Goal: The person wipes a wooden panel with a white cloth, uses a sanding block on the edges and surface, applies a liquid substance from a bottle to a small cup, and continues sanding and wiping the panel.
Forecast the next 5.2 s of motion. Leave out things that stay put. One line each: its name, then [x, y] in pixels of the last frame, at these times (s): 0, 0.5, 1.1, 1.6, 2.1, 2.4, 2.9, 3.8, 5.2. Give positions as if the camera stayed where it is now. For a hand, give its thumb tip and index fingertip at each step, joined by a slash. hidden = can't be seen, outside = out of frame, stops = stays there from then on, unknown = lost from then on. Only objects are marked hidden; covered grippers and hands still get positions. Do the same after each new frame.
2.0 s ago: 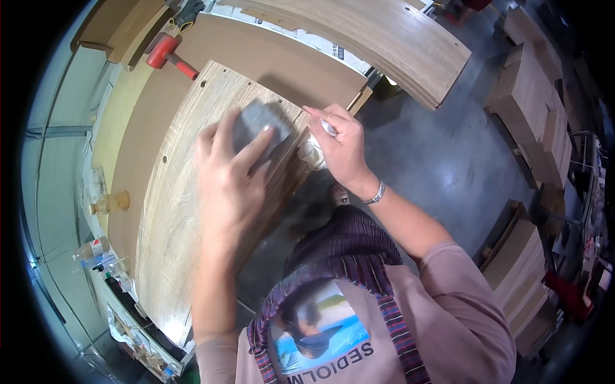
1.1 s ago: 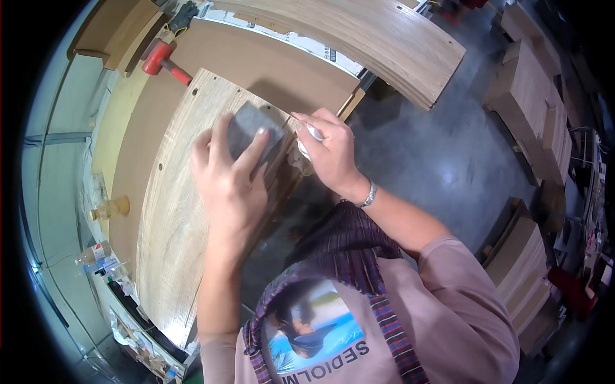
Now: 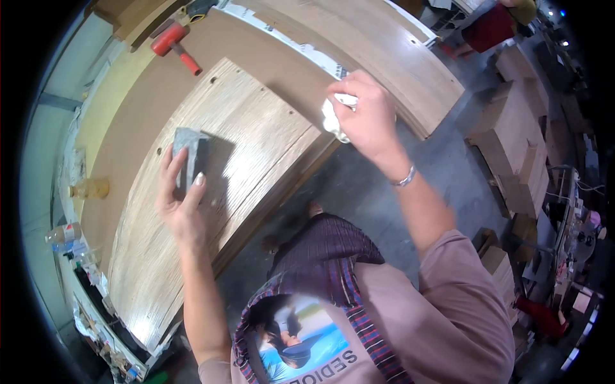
grey square sanding block: [190, 156] [169, 168] [139, 219] [145, 323] [169, 290] [166, 298] [228, 192] [154, 335] [133, 303]
crumpled white cloth: [337, 115] [325, 91] [246, 183] [209, 241] [190, 252] [191, 254] [288, 227] [174, 247] [155, 318]
left hand: [198, 185]/[180, 154] [175, 185]/[157, 159] [150, 245]/[126, 222] [160, 336]/[142, 328] [172, 320]/[164, 313] [171, 322]/[162, 314] [223, 236]/[220, 213] [167, 352]/[155, 341] [155, 329]/[153, 325]
right hand: [330, 102]/[324, 97] [303, 104]/[309, 93] [236, 201]/[223, 181] [212, 240]/[195, 228] [196, 250]/[185, 242] [197, 255]/[186, 247] [292, 222]/[276, 190] [177, 231]/[163, 216] [156, 313]/[150, 309]

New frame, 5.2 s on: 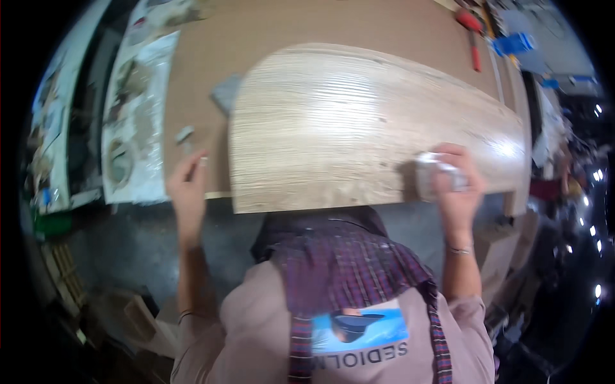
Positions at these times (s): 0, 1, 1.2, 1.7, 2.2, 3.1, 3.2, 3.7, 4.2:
crumpled white cloth: [437, 176] [398, 156] [393, 158] [393, 155] [268, 118] [218, 126] [237, 121] [126, 78] [126, 78]
small grey sponge piece: [184, 133] [226, 212] [220, 148] [222, 81] [189, 121] [291, 114] [308, 107] [206, 33] [139, 66]
clear bottle with green label: outside outside outside outside outside outside outside outside [97, 94]
left hand: [197, 162]/[197, 153] [230, 212]/[223, 197] [226, 163]/[219, 148] [228, 94]/[226, 81] [172, 123]/[196, 103] [204, 48]/[208, 39] [204, 18]/[195, 8] [208, 12]/[196, 3] [96, 117]/[87, 89]
right hand: [433, 171]/[435, 161] [392, 151]/[393, 144] [391, 152]/[393, 145] [393, 151]/[397, 144] [287, 117]/[261, 67] [276, 131]/[271, 97] [293, 123]/[291, 87] [193, 53]/[202, 26] [140, 69]/[139, 64]

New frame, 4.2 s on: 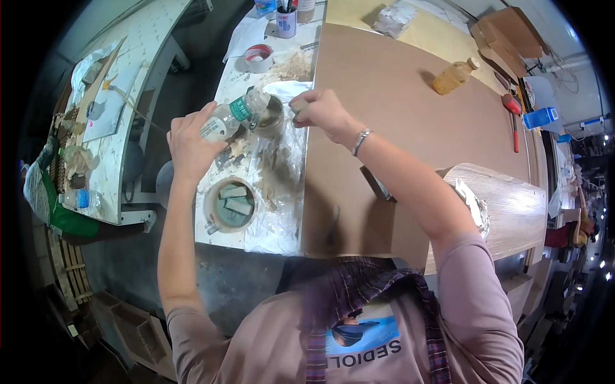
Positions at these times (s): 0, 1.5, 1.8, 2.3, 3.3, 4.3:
small grey sponge piece: [299, 112] [279, 99] [309, 99] [320, 106] [305, 113] [301, 116]
clear bottle with green label: [229, 117] [238, 94] [287, 20] [315, 30] [228, 92] [231, 85]
left hand: [221, 144]/[216, 104] [216, 119]/[225, 81] [289, 55]/[275, 22] [311, 63]/[304, 27] [200, 103]/[227, 78] [210, 91]/[235, 67]
right hand: [297, 115]/[290, 107] [290, 108]/[287, 101] [307, 110]/[313, 103] [327, 114]/[326, 104] [312, 120]/[308, 112] [310, 122]/[306, 114]

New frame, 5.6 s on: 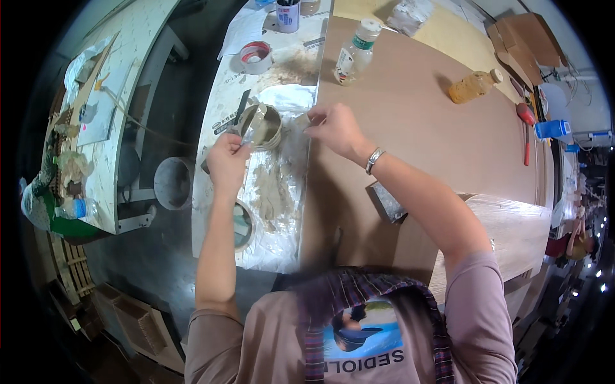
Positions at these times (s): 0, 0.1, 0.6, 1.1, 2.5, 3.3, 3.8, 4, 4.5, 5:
small grey sponge piece: [303, 121] [305, 123] [308, 121] [310, 119] [304, 115] [294, 113] [281, 116] [280, 114] [279, 120] [274, 122]
left hand: [248, 142]/[241, 141] [240, 143]/[234, 141] [260, 120]/[259, 116] [257, 120]/[254, 119] [250, 107]/[246, 105] [254, 119]/[253, 115] [234, 146]/[232, 144] [244, 148]/[243, 148] [251, 143]/[250, 144] [250, 140]/[249, 141]
right hand: [309, 132]/[312, 119] [311, 132]/[313, 118] [313, 132]/[314, 118] [318, 128]/[319, 115] [307, 124]/[307, 111] [298, 123]/[297, 109] [287, 126]/[291, 115] [286, 124]/[291, 114] [285, 125]/[291, 115] [284, 129]/[289, 119]

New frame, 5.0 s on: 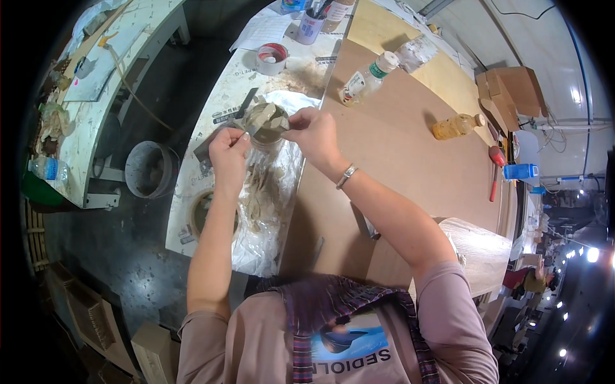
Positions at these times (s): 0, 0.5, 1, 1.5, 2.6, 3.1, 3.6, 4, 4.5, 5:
crumpled white cloth: [458, 253] [458, 253] [458, 253] [452, 274] [341, 325] [335, 317] [330, 312] [324, 305] [324, 296] [331, 288]
small grey sponge piece: [278, 124] [297, 128] [338, 115] [459, 166] [409, 299] [405, 288] [415, 257] [426, 227] [439, 209] [441, 205]
left hand: [248, 137]/[248, 138] [248, 129]/[241, 128] [238, 134]/[234, 129] [434, 284]/[452, 271] [328, 319]/[314, 309] [324, 309]/[311, 299] [319, 303]/[307, 293] [312, 299]/[299, 287] [311, 291]/[299, 279] [317, 284]/[308, 270]
right hand: [286, 133]/[292, 125] [303, 136]/[297, 123] [348, 122]/[342, 106] [465, 169]/[460, 157] [407, 300]/[415, 299] [404, 292]/[409, 290] [411, 263]/[417, 258] [422, 233]/[427, 228] [436, 214]/[441, 215] [444, 207]/[447, 210]

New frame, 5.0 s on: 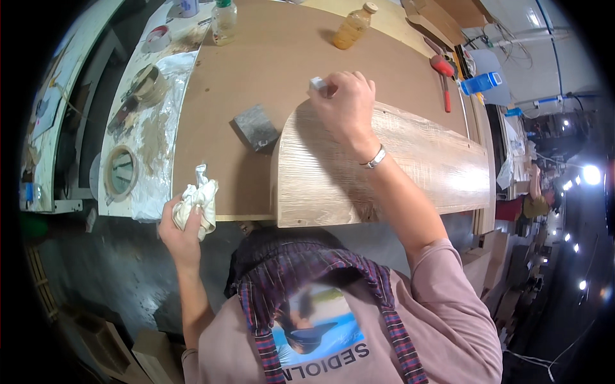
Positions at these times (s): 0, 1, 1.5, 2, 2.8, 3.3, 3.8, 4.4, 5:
crumpled white cloth: [197, 204] [289, 131] [281, 150] [247, 163] [276, 201] [270, 200] [262, 166] [300, 95] [315, 92]
small grey sponge piece: [319, 85] [386, 87] [384, 87] [381, 86] [380, 89] [377, 85] [378, 86] [377, 87] [382, 91]
left hand: [195, 208]/[186, 195] [292, 140]/[282, 126] [282, 133]/[269, 131] [250, 134]/[245, 134] [268, 192]/[250, 182] [256, 202]/[268, 185] [263, 175]/[254, 171] [304, 89]/[297, 82] [313, 90]/[310, 83]
right hand: [324, 87]/[333, 90] [390, 83]/[388, 87] [385, 84]/[383, 87] [385, 82]/[382, 85] [384, 85]/[380, 88] [380, 82]/[378, 85] [381, 82]/[378, 85] [381, 85]/[378, 88] [385, 88]/[383, 90]

